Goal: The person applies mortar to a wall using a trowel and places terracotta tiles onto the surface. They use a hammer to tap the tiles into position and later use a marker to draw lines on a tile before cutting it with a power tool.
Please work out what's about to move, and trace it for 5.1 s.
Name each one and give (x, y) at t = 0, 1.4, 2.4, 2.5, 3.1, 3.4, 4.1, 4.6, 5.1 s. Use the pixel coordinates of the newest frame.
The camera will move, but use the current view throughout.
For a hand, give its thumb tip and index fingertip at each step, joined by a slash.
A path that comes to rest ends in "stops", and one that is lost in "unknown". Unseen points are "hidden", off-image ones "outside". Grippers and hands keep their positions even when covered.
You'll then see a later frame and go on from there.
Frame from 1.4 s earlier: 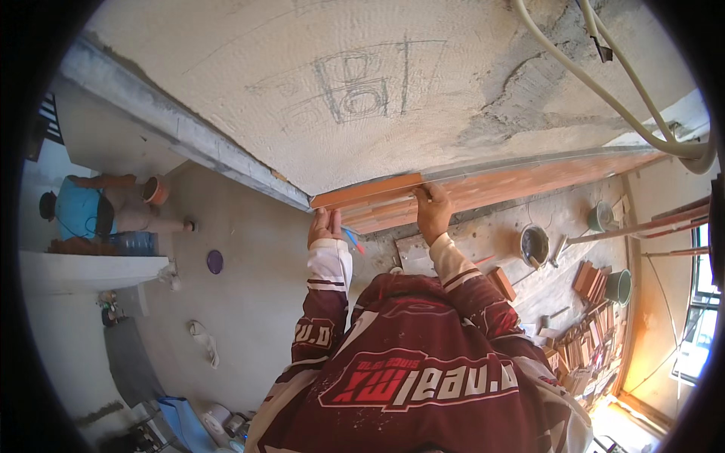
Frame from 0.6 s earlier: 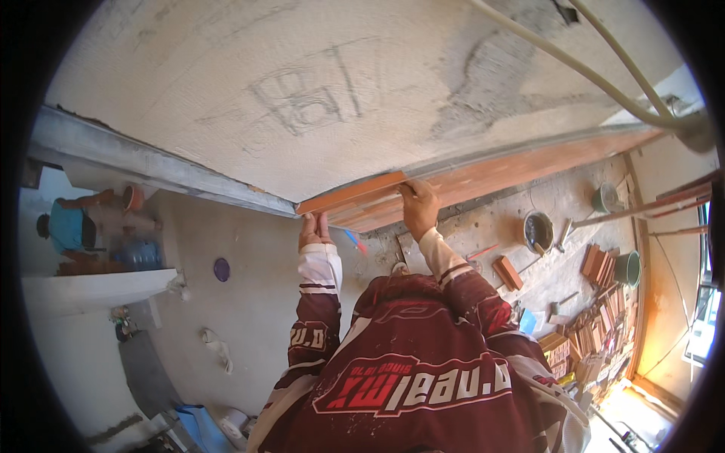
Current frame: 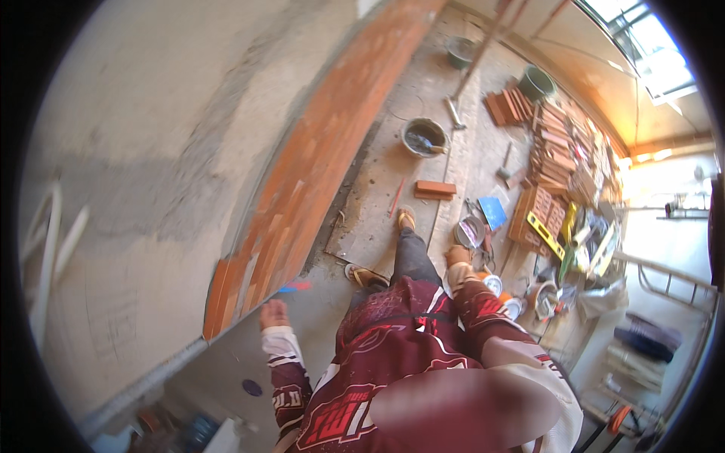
white-handled hammer: (454, 114) (454, 114) (454, 114) (454, 114) (451, 116) (453, 113) (467, 125) (390, 189) (336, 246)
left hand: (260, 303)/(265, 300) (397, 121)/(393, 120) (426, 136)/(419, 137) (427, 142)/(418, 144) (427, 214)/(390, 209) (433, 211)/(404, 212) (553, 164)/(539, 149) outside outside
right hand: (444, 253)/(449, 254) (444, 242)/(443, 253) (475, 32)/(487, 29) (473, 37)/(485, 34) (454, 133)/(452, 132) (456, 131)/(454, 129) (473, 128)/(474, 122) (410, 189)/(404, 177) (353, 242)/(347, 232)

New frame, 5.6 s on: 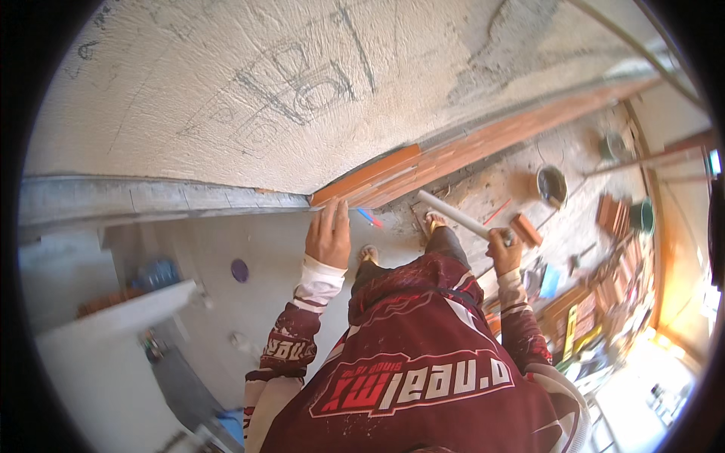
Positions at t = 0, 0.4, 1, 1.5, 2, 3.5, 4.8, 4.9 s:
white-handled hammer: (467, 220) (433, 226) (425, 242) (414, 231) (416, 233) (421, 243) (401, 231) (405, 232)
left hand: (344, 220)/(343, 200) (350, 187)/(352, 173) (355, 172)/(361, 163) (351, 175)/(361, 160) (351, 178)/(361, 162) (319, 207)/(301, 194) (325, 189)/(298, 168) (324, 190)/(299, 171)
right hand: (492, 231)/(491, 234) (451, 261)/(451, 261) (432, 267)/(436, 269) (421, 254)/(427, 257) (426, 258)/(430, 261) (434, 273)/(437, 275) (419, 261)/(422, 265) (420, 260)/(424, 264)

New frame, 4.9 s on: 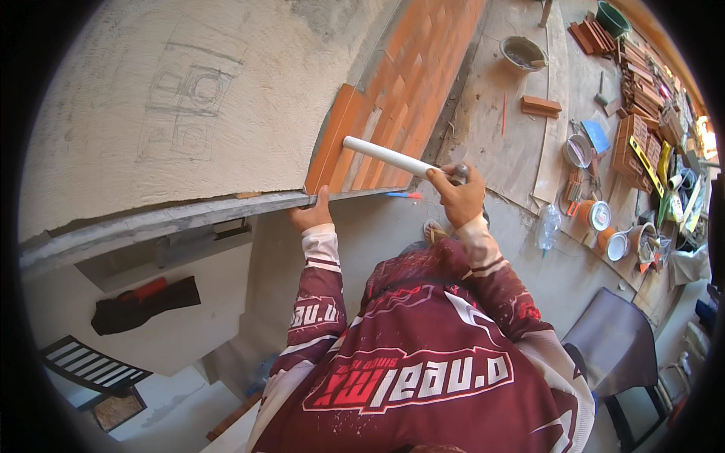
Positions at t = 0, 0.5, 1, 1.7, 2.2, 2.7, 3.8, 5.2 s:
white-handled hammer: (406, 162) (410, 161) (404, 157) (404, 151) (404, 152) (411, 158) (410, 160) (418, 122)
left hand: (324, 187)/(296, 189) (325, 187)/(302, 189) (326, 182)/(305, 185) (328, 178)/(301, 184) (325, 177)/(313, 184) (327, 177)/(312, 184) (330, 179)/(306, 185) (314, 181)/(305, 183)
right hand: (434, 172)/(444, 176) (438, 170)/(447, 175) (431, 166)/(441, 171) (431, 162)/(442, 167) (435, 163)/(446, 167) (437, 164)/(448, 168) (441, 165)/(452, 172) (450, 129)/(459, 136)

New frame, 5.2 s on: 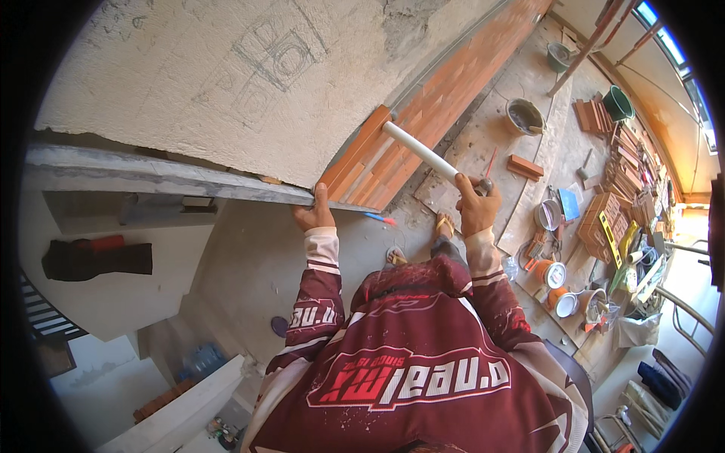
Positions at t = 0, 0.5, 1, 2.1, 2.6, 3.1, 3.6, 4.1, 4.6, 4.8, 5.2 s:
white-handled hammer: (435, 160) (436, 164) (406, 192) (453, 151) (441, 140) (433, 143) (464, 176) (459, 198) (455, 207) (450, 220) (442, 270)
left hand: (319, 183)/(307, 181) (321, 183)/(304, 182) (320, 185)/(306, 185) (325, 195)/(302, 189) (318, 188)/(303, 186) (316, 189)/(302, 189) (325, 199)/(307, 194) (323, 197)/(307, 192) (348, 221)/(332, 216) (372, 239)/(361, 229) (420, 276)/(414, 247)
right hand: (462, 174)/(466, 182) (461, 180)/(464, 187) (439, 203)/(444, 209) (479, 170)/(478, 177) (467, 158)/(466, 163) (462, 161)/(461, 165) (487, 196)/(485, 201) (479, 213)/(480, 217) (474, 225)/(475, 229) (469, 236)/(473, 239) (464, 262)/(466, 266)

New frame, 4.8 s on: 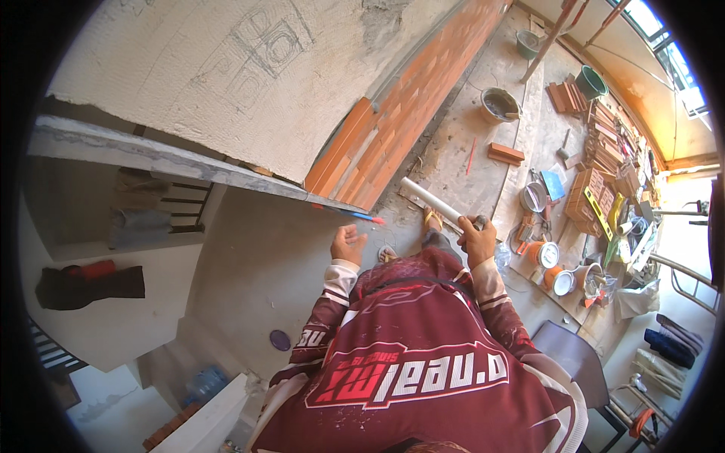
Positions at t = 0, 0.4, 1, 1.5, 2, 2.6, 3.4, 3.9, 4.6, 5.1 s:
white-handled hammer: (441, 205) (439, 255) (515, 203) (553, 168) (548, 168) (526, 155) (522, 149) stops
wooden-handled trowel: (507, 114) (507, 114) (507, 114) (507, 114) (507, 114) (507, 114) (507, 115) (503, 106) (507, 114) (454, 138)
left hand: (365, 235)/(353, 227) (417, 265)/(407, 237) (490, 214)/(478, 206) (526, 171)/(521, 167) (506, 146)/(502, 146) (465, 177)/(444, 172) (483, 195)/(469, 198) (487, 204)/(474, 207) (570, 73)/(560, 61) (693, 168)/(692, 149)
right hand: (461, 218)/(465, 221) (459, 243)/(462, 248) (539, 194)/(534, 201) (581, 181)/(563, 180) (542, 157)/(533, 167) (520, 158)/(517, 164) (512, 118)/(515, 125) (504, 113)/(507, 117) (520, 134)/(520, 134) (485, 151)/(478, 141)

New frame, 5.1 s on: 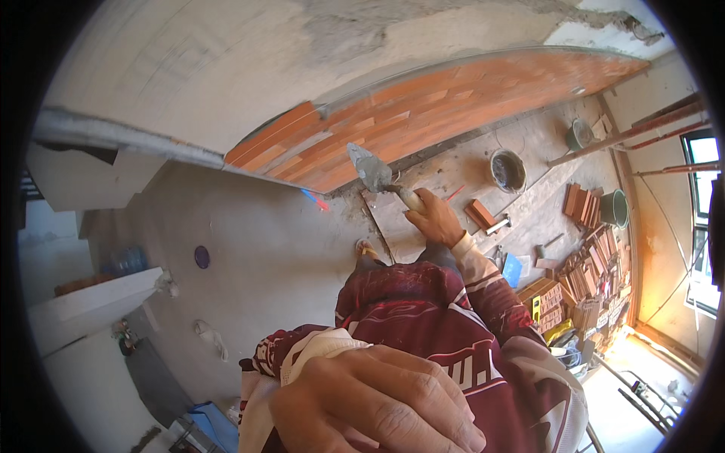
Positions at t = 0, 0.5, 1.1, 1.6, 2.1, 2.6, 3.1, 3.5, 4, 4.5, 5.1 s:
wooden-handled trowel: (384, 181) (352, 154) (351, 146) (352, 146) (345, 140) (346, 139) (344, 136) (346, 137) (347, 139) (358, 137) (480, 162)
left hand: outside outside (338, 264)/(338, 263) (333, 298)/(334, 298) (316, 285)/(318, 284) (319, 286)/(319, 286) (321, 288)/(320, 288) (317, 288)/(317, 287) (313, 288)/(315, 288) (313, 289)/(313, 289) (301, 283)/(303, 285)
right hand: (412, 211)/(417, 196) (390, 176)/(397, 163) (395, 167)/(399, 154) (383, 180)/(391, 158) (377, 170)/(385, 153) (382, 163)/(388, 152) (383, 162)/(389, 153) (382, 164)/(389, 155) (379, 167)/(384, 157) (382, 171)/(387, 161) (475, 200)/(477, 194)

